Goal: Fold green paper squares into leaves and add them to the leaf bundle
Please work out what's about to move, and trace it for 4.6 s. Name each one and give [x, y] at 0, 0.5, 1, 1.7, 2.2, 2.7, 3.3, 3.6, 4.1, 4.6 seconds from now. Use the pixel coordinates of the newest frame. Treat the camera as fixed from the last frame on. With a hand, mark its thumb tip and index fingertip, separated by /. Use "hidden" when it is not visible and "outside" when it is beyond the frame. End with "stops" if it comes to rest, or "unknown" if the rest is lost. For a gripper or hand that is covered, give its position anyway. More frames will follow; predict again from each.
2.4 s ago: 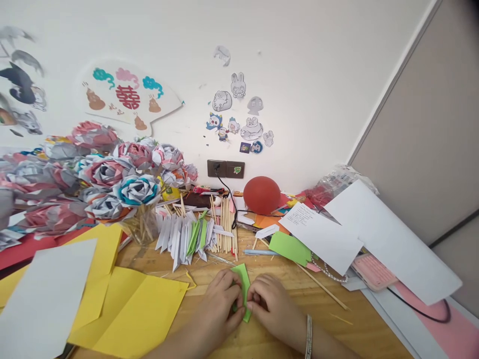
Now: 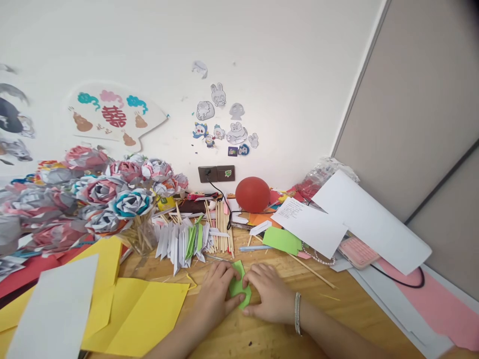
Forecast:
green paper piece: [239, 285] [240, 286] [241, 285] [240, 287] [240, 284] [240, 282] [238, 282] [241, 283] [248, 278] [254, 299]
left hand: [239, 293]/[240, 283] [239, 293]/[240, 283] [240, 293]/[239, 283] [239, 294]/[239, 282] [241, 293]/[239, 283] [237, 282]/[239, 284] [238, 291]/[239, 284] [229, 282]/[237, 279] [226, 288]/[244, 277] [241, 303]/[253, 311]
right hand: [243, 314]/[245, 289] [250, 291]/[249, 283] [242, 314]/[246, 285] [243, 313]/[244, 283] [246, 297]/[246, 279] [246, 294]/[247, 280] [243, 304]/[245, 307] [248, 301]/[252, 308] [266, 270]/[267, 276] [260, 269]/[257, 267]

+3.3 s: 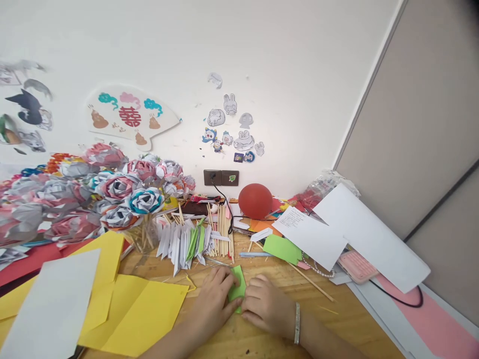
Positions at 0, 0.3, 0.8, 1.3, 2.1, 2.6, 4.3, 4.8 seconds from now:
green paper piece: [238, 288] [240, 289] [249, 284] [254, 306] [248, 301] [246, 298] [244, 296] [245, 294]
left hand: [237, 297]/[238, 290] [229, 287]/[237, 285] [226, 292]/[245, 283] [240, 309]/[252, 319] [245, 327]/[244, 326] [245, 312]/[244, 317] [252, 352]/[250, 324] [246, 350]/[249, 323]
right hand: [242, 311]/[244, 315] [247, 308]/[250, 316] [266, 278]/[267, 284] [260, 276]/[258, 274] [255, 337]/[254, 319] [243, 322]/[252, 313] [247, 318]/[254, 291] [245, 318]/[254, 292]

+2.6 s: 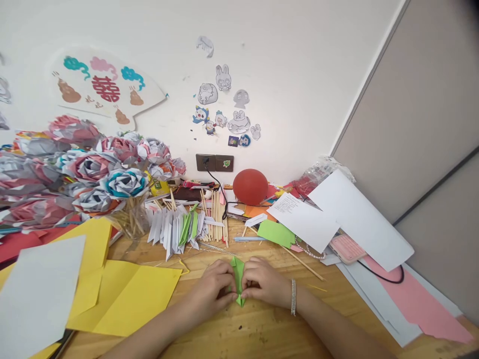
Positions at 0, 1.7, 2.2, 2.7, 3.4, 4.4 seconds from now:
green paper piece: [239, 280] [237, 277] [238, 276] [243, 278] [233, 267] [234, 266]
left hand: [237, 293]/[236, 298] [244, 327]/[243, 303] [238, 326]/[241, 302] [240, 315]/[240, 299] [227, 290]/[227, 298] [214, 283]/[220, 286]
right hand: [235, 301]/[245, 293] [240, 298]/[247, 274] [238, 298]/[247, 274] [251, 266]/[248, 264] [254, 263]/[239, 257] [245, 269]/[244, 264]

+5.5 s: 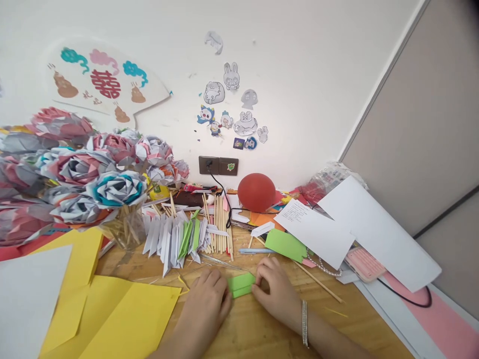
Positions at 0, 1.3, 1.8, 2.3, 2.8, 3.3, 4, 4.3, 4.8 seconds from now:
green paper piece: [241, 284] [237, 284] [239, 287] [240, 290] [242, 299] [243, 296] [243, 298] stops
right hand: [257, 287]/[259, 289] [252, 288]/[255, 277] unknown

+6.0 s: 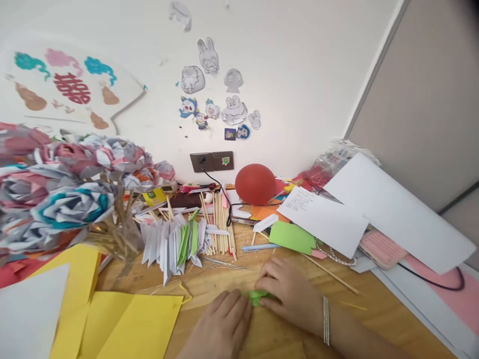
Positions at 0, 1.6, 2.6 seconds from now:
left hand: [244, 321]/[255, 306] [233, 298]/[235, 308] unknown
right hand: [258, 298]/[264, 298] [259, 290]/[256, 300] [281, 262]/[283, 271]

